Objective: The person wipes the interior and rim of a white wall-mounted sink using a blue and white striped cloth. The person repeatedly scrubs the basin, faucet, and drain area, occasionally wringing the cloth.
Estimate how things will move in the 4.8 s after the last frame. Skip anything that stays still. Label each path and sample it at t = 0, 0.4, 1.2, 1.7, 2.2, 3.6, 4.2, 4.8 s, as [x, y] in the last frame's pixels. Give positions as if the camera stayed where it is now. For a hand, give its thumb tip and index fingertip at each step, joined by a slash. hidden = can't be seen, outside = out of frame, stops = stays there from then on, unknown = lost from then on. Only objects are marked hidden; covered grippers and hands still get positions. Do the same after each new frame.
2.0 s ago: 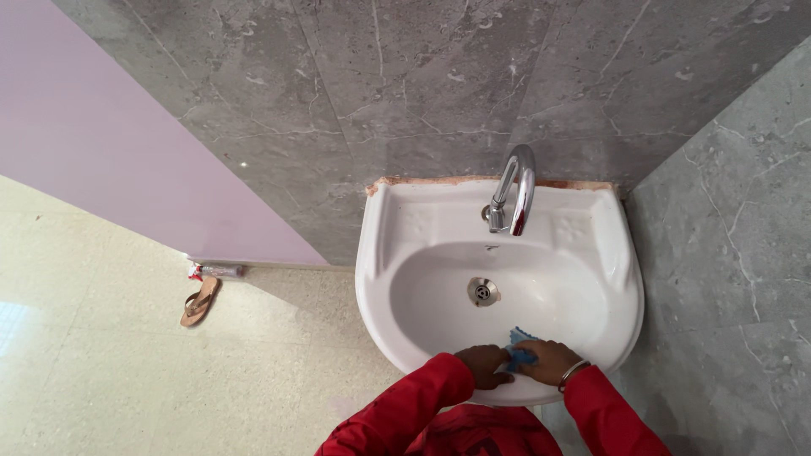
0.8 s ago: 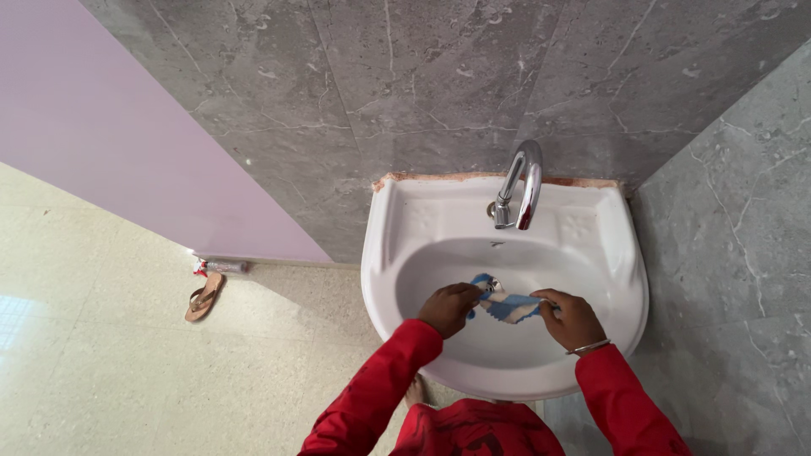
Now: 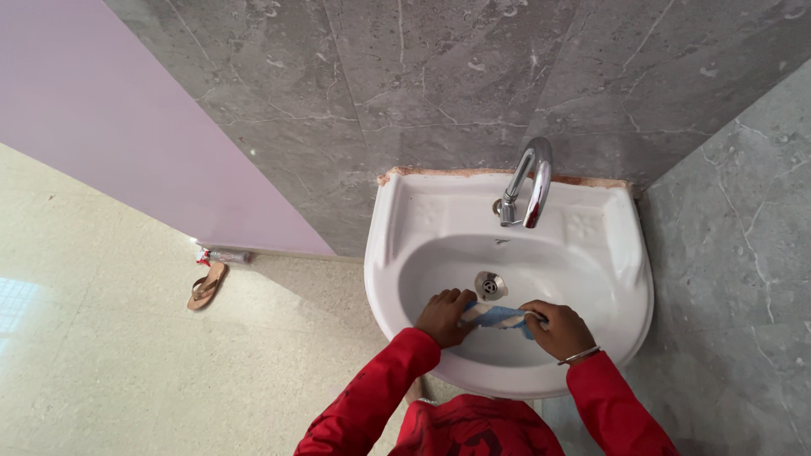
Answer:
blue and white striped cloth: [499, 318] [496, 326] [445, 342] [412, 298] [416, 246] [452, 254] [462, 264] [462, 269]
left hand: [474, 328]/[472, 300] [462, 319]/[474, 310] [436, 358]/[420, 344] [415, 310]/[393, 281] [425, 253]/[402, 224] [439, 257]/[457, 246] [430, 257]/[424, 251] [468, 263]/[461, 260]
right hand: [528, 315]/[522, 310] [525, 321]/[519, 318] [457, 378]/[450, 375] [476, 351]/[469, 344] [495, 338]/[488, 330] [465, 259]/[455, 220] [487, 264]/[496, 246] [479, 280]/[476, 247]

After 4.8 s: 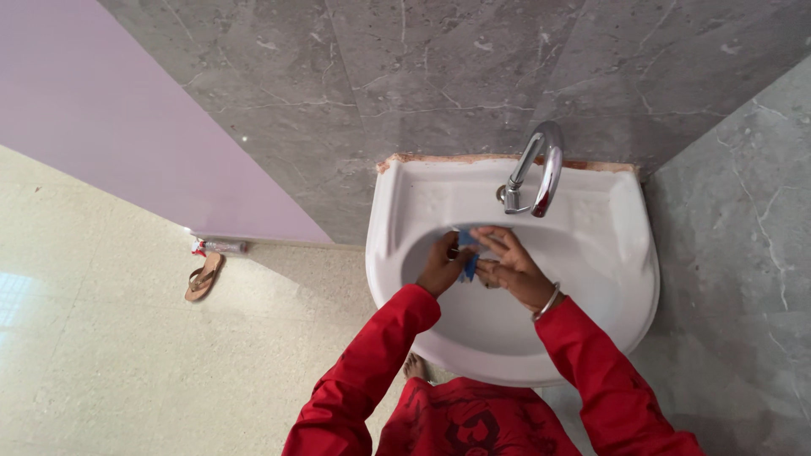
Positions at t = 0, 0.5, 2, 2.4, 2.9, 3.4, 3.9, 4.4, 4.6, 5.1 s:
blue and white striped cloth: [469, 253] [484, 277] [436, 197] [447, 207] [456, 198] [533, 215] [564, 210] [633, 203] [626, 205] [622, 224]
left hand: [474, 247]/[467, 244] [474, 270]/[472, 252] [462, 212]/[461, 190] [463, 206]/[438, 179] [469, 232]/[469, 191] [515, 257]/[513, 216] [527, 265]/[519, 229] [525, 273]/[515, 246] [526, 280]/[517, 255] [527, 285]/[518, 260]
right hand: [487, 265]/[483, 231] [485, 247]/[487, 230] [472, 254]/[461, 245] [495, 246]/[484, 240] [479, 237]/[476, 199] [569, 242]/[573, 210] [524, 227]/[541, 193] [614, 210]/[649, 175] [614, 208]/[628, 175] [599, 244]/[625, 204]

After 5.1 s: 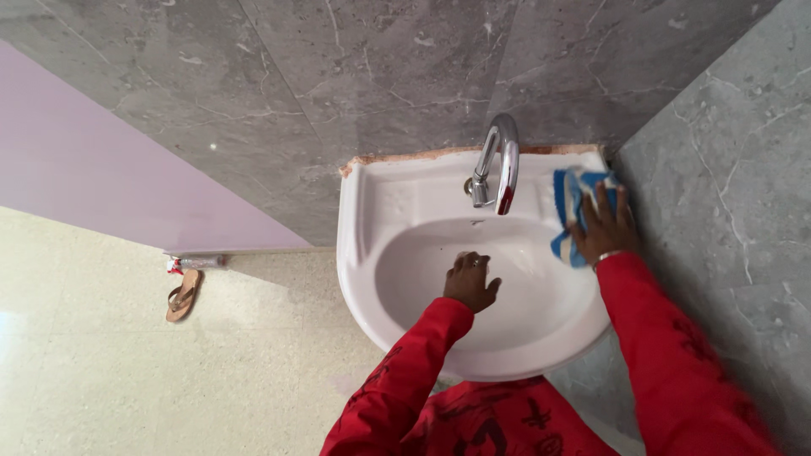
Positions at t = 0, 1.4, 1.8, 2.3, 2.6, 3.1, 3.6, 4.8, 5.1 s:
blue and white striped cloth: [584, 213] [451, 314] [432, 334] [418, 265] [451, 249] [487, 258] [487, 314] [455, 306] [432, 269]
left hand: [496, 282]/[485, 258] [401, 306]/[409, 304] [443, 340]/[422, 326] [409, 280]/[416, 242] [432, 247]/[467, 232] [510, 291]/[516, 258] [492, 321]/[496, 305] [416, 321]/[415, 312] [379, 206]/[360, 181]
right hand: [563, 234]/[586, 192] [491, 341]/[474, 325] [451, 340]/[446, 330] [485, 336]/[481, 322] [542, 348]/[540, 334] [569, 343]/[566, 325] [496, 327]/[487, 289] [423, 331]/[418, 324] [405, 265]/[415, 243]

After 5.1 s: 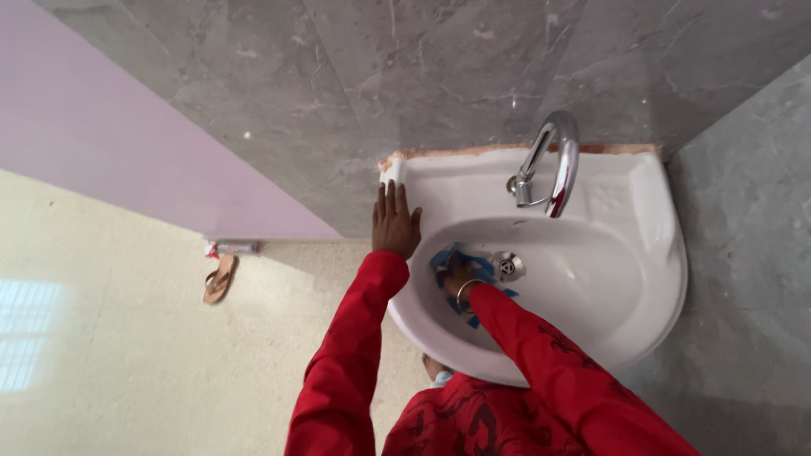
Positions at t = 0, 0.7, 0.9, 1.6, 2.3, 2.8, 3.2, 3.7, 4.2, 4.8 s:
blue and white striped cloth: [465, 276] [459, 304] [494, 323] [489, 252] [514, 243] [473, 320] [483, 312] [520, 263] [536, 342] [475, 336]
right hand: [439, 272]/[449, 250] [449, 321]/[456, 330] [497, 343]/[510, 346] [542, 256]/[525, 233] [535, 229]/[527, 226] [471, 341]/[466, 342] [469, 337]/[453, 331] [521, 277]/[510, 257] [525, 341]/[524, 339] [482, 341]/[454, 332]

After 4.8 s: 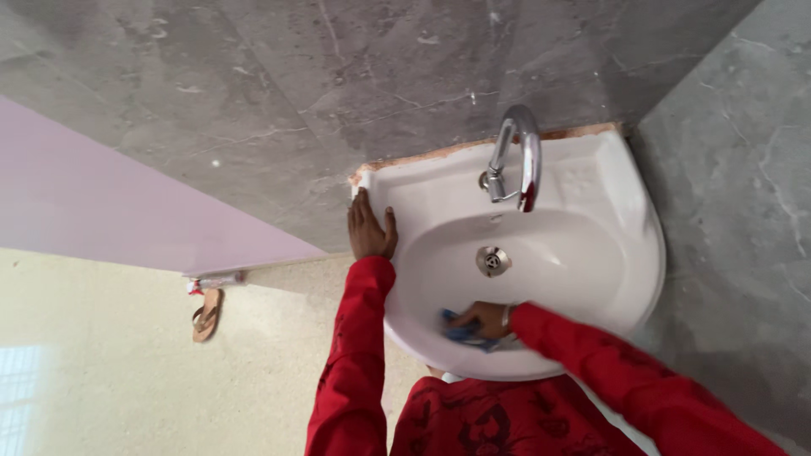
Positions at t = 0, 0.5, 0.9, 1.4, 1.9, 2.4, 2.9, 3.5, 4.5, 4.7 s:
blue and white striped cloth: [466, 329] [433, 229] [441, 241] [439, 255] [429, 198] [455, 279] [457, 296] [408, 196] [412, 211] [425, 211]
left hand: [387, 211]/[360, 190] [387, 210]/[362, 189] [393, 213]/[370, 190] [435, 265]/[432, 231] [390, 211]/[407, 191] [405, 262]/[404, 245] [406, 285]/[412, 284] [364, 205]/[371, 194] [435, 216]/[415, 192] [455, 220]/[449, 192]
right hand: [475, 333]/[445, 329] [433, 249]/[415, 224] [463, 226]/[458, 209] [450, 247]/[435, 233] [468, 218]/[454, 196] [482, 232]/[476, 222] [499, 277]/[494, 271] [455, 212]/[449, 199] [474, 299]/[465, 284] [486, 297]/[480, 277]

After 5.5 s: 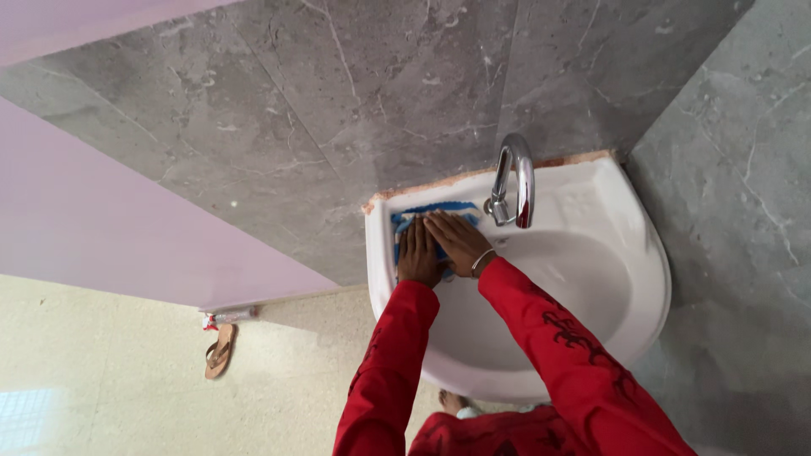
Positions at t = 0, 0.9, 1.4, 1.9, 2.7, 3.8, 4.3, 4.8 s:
blue and white striped cloth: [433, 228] [532, 217] [547, 225] [594, 292] [488, 361] [404, 234] [458, 231] [518, 235]
left hand: [449, 263]/[427, 220] [547, 236]/[545, 204] [567, 230]/[563, 203] [612, 292]/[603, 259] [488, 391]/[475, 375] [405, 258]/[379, 214] [478, 261]/[452, 215] [532, 259]/[514, 225]
right hand: [446, 260]/[427, 218] [548, 227]/[547, 197] [572, 259]/[571, 202] [616, 349]/[603, 259] [467, 405]/[479, 338] [384, 278]/[386, 215] [471, 266]/[462, 222] [530, 256]/[529, 220]

